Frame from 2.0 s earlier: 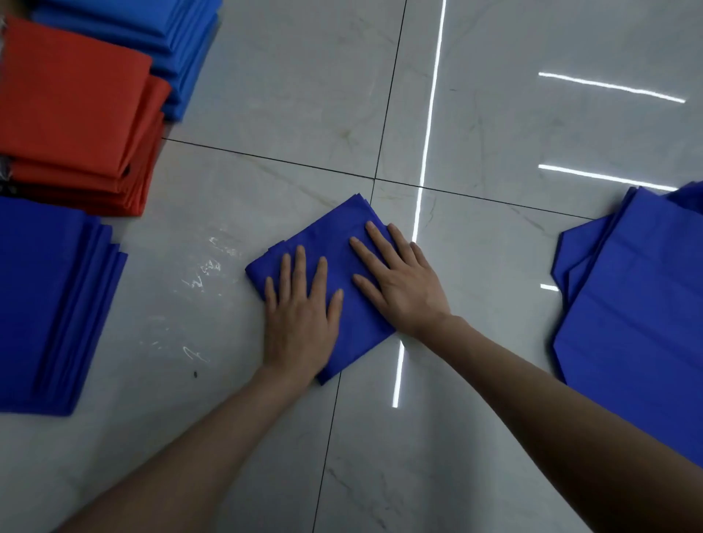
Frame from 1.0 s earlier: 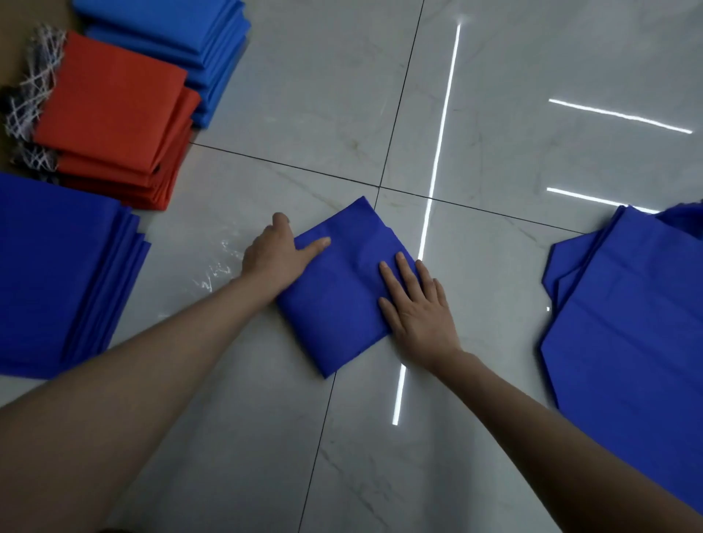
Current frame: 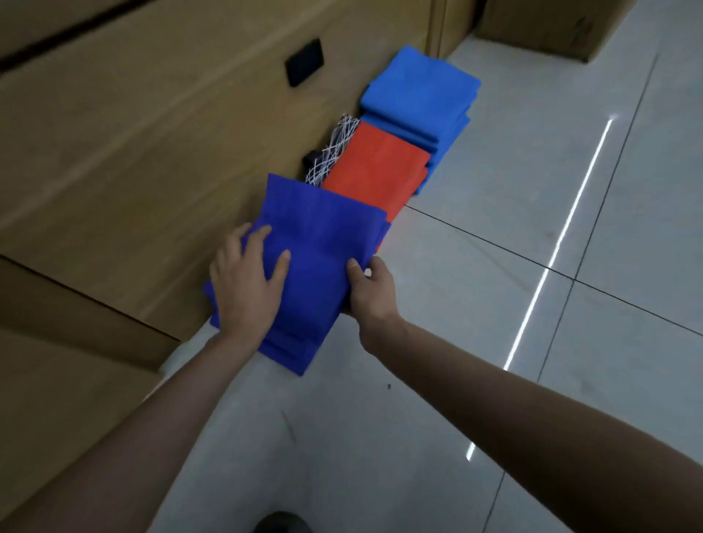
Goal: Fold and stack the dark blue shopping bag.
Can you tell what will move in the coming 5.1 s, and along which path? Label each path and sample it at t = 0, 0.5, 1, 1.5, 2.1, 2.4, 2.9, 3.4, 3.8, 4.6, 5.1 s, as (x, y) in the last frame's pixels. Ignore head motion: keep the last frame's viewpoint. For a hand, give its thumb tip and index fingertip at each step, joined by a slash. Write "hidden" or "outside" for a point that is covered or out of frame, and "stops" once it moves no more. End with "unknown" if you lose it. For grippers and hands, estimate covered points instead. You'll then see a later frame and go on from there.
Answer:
dark blue shopping bag: (313, 258) (300, 265) stops
dark blue shopping bag: outside outside outside outside outside outside (620, 385) (614, 354) (641, 368) (596, 361) (592, 358)
left hand: (283, 249)/(261, 226) (306, 297)/(287, 264) (320, 298)/(289, 258) (550, 384)/(555, 349) (586, 443)/(557, 408) (594, 399)/(563, 377) (472, 344)/(472, 350) (456, 339)/(459, 292) (503, 323)/(498, 310) (478, 310)/(458, 292) (468, 314)/(462, 280)
right hand: (349, 259)/(345, 257) (350, 312)/(325, 276) (367, 304)/(344, 271) (629, 418)/(600, 372) outside (622, 517)/(619, 465) outside outside outside outside outside

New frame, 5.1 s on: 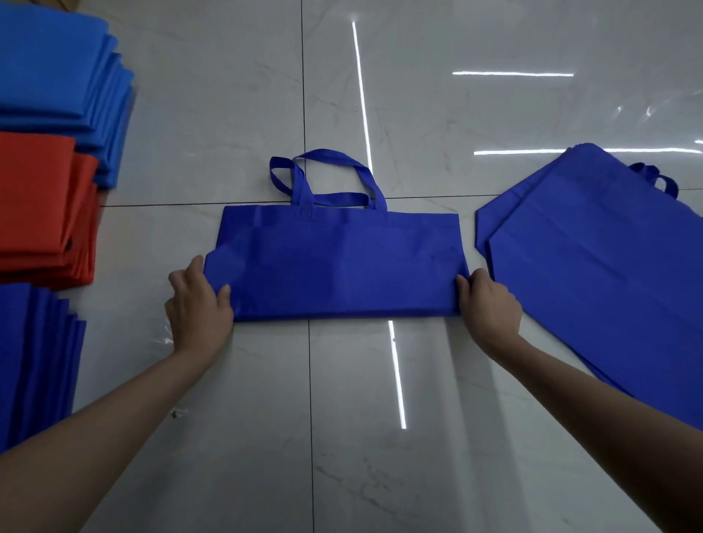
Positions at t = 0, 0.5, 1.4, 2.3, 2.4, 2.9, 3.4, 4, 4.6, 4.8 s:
dark blue shopping bag: (338, 264) (339, 262) (339, 262) (364, 311) (367, 318) (346, 325) (344, 341) (346, 336) (358, 347) (356, 347)
left hand: (224, 289)/(200, 259) (335, 270)/(325, 238) (284, 241)/(266, 220) (304, 293)/(278, 283) (309, 300)/(277, 293) (295, 312)/(244, 303) (287, 318)/(287, 297) (319, 360)/(302, 331) (284, 365)/(320, 332) (289, 371)/(318, 342)
right hand: (463, 273)/(472, 292) (358, 270)/(357, 236) (397, 235)/(411, 224) (357, 167)/(358, 131) (348, 173)/(337, 142) (395, 296)/(366, 278) (420, 372)/(390, 337) (391, 374)/(359, 345) (412, 377)/(384, 327) (405, 366)/(377, 329)

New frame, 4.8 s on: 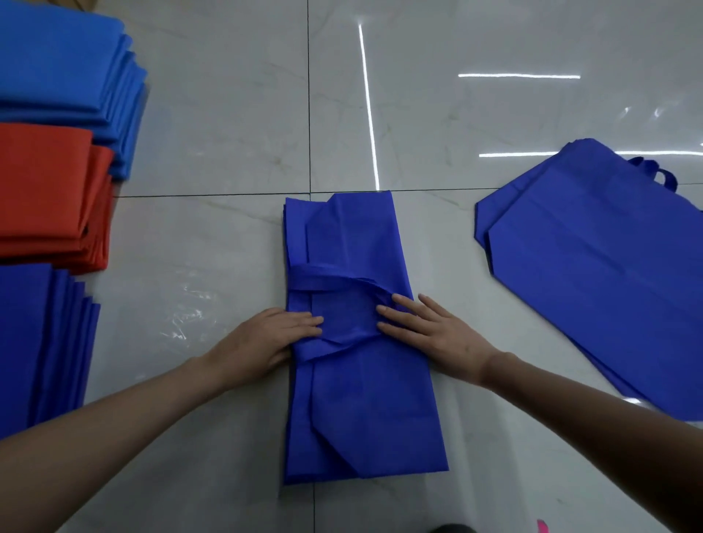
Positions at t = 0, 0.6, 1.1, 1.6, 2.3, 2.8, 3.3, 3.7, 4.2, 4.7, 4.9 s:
dark blue shopping bag: (357, 333) (349, 248) (344, 255) (343, 256) (343, 256) (342, 260) (296, 270) outside outside outside outside
left hand: (293, 355)/(321, 328) (304, 283)/(305, 279) (296, 275)/(274, 280) (343, 245)/(336, 216) (320, 259)/(309, 229) (309, 247)/(298, 236) (244, 241)/(243, 227) outside outside outside outside
right hand: (405, 351)/(378, 315) (389, 264)/(386, 266) (393, 255)/(397, 279) (371, 247)/(381, 216) (361, 241)/(367, 210) (363, 239)/(369, 210) (361, 230)/(383, 232) (142, 217)/(147, 218) (24, 311)/(57, 310) (33, 344)/(47, 290) (41, 339)/(52, 288)

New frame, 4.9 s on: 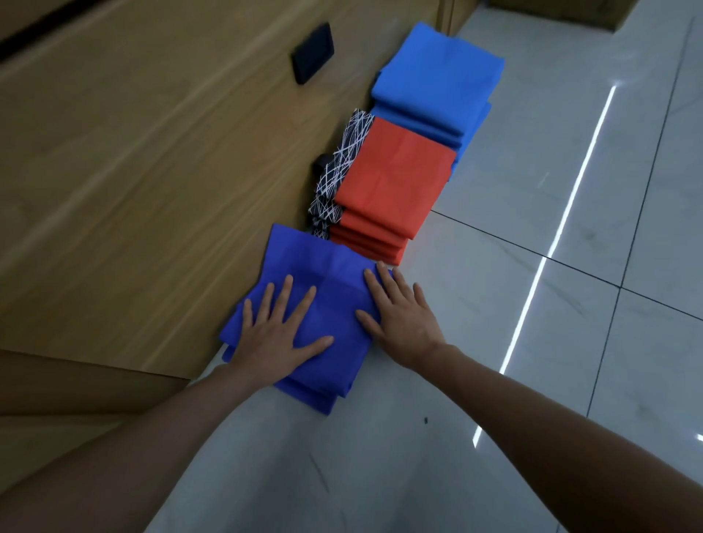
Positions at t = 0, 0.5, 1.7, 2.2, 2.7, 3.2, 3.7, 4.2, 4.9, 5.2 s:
dark blue shopping bag: hidden hidden outside outside outside outside (669, 439) (636, 423) (652, 363) (591, 367)
left hand: (329, 339)/(308, 281) (378, 294)/(373, 261) outside/(687, 423) (604, 415)/(666, 421) (529, 372)/(586, 395) (607, 310)/(570, 333) (552, 328)/(508, 327) (681, 472)/(647, 398) (695, 412)/(665, 357) (615, 417)/(612, 365)
right hand: (354, 309)/(367, 268) (436, 296)/(429, 265) outside outside outside outside outside outside outside (695, 498)/(672, 480)

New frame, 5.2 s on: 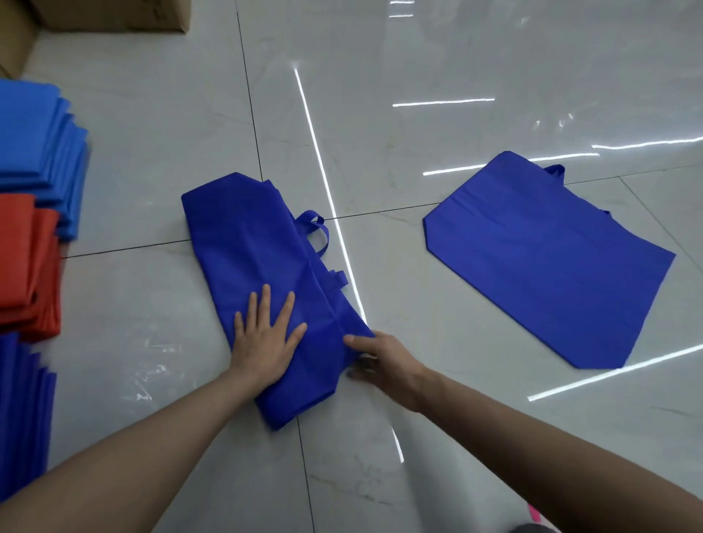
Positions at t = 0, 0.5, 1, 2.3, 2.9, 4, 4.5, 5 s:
dark blue shopping bag: (269, 299) (257, 296) (255, 296) (258, 303) (266, 320) stops
left hand: (303, 321)/(286, 286) (298, 317)/(278, 281) (286, 323)/(274, 290) (284, 264)/(272, 236) (284, 283)/(269, 256) (244, 289)/(245, 272) (231, 240)/(205, 217) (294, 419)/(278, 370)
right hand: (339, 340)/(337, 336) (329, 324)/(329, 344) (310, 288)/(312, 291) (311, 247)/(317, 244) (356, 260)/(347, 229) (286, 290)/(283, 261) stops

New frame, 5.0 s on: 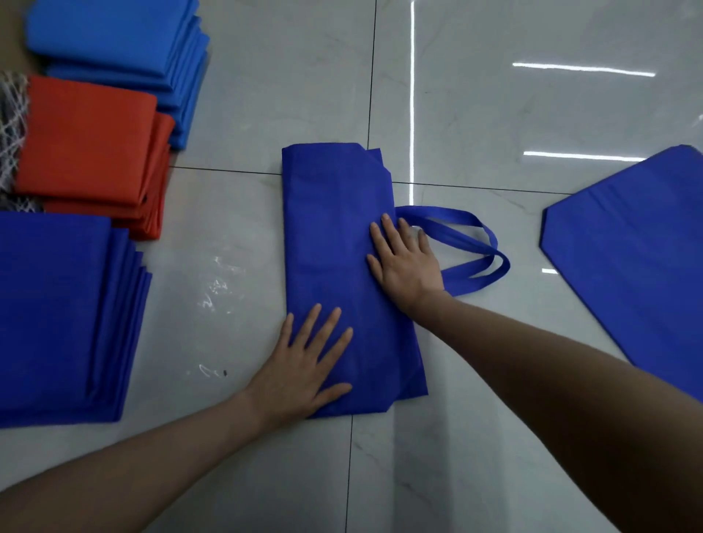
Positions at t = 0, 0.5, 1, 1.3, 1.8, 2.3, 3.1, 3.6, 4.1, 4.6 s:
dark blue shopping bag: (346, 277) (346, 277) (356, 307) (361, 318) (359, 314) (360, 315) (357, 316) (358, 312) (357, 312) (352, 339)
left hand: (350, 384)/(342, 330) (367, 275)/(354, 229) (375, 303)/(359, 253) (327, 249)/(319, 269) (327, 268)/(323, 276) (345, 281)/(324, 270) (346, 299)/(337, 269) (330, 286)/(331, 267) (324, 294)/(287, 257) (280, 300)/(292, 292)
right hand: (368, 254)/(375, 221) (450, 250)/(487, 206) (476, 246)/(475, 241) (392, 254)/(389, 247) (333, 322)/(326, 283) (365, 324)/(360, 305) (367, 292)/(370, 249) (359, 198)/(384, 180) (387, 210)/(383, 191) (404, 271)/(393, 271)

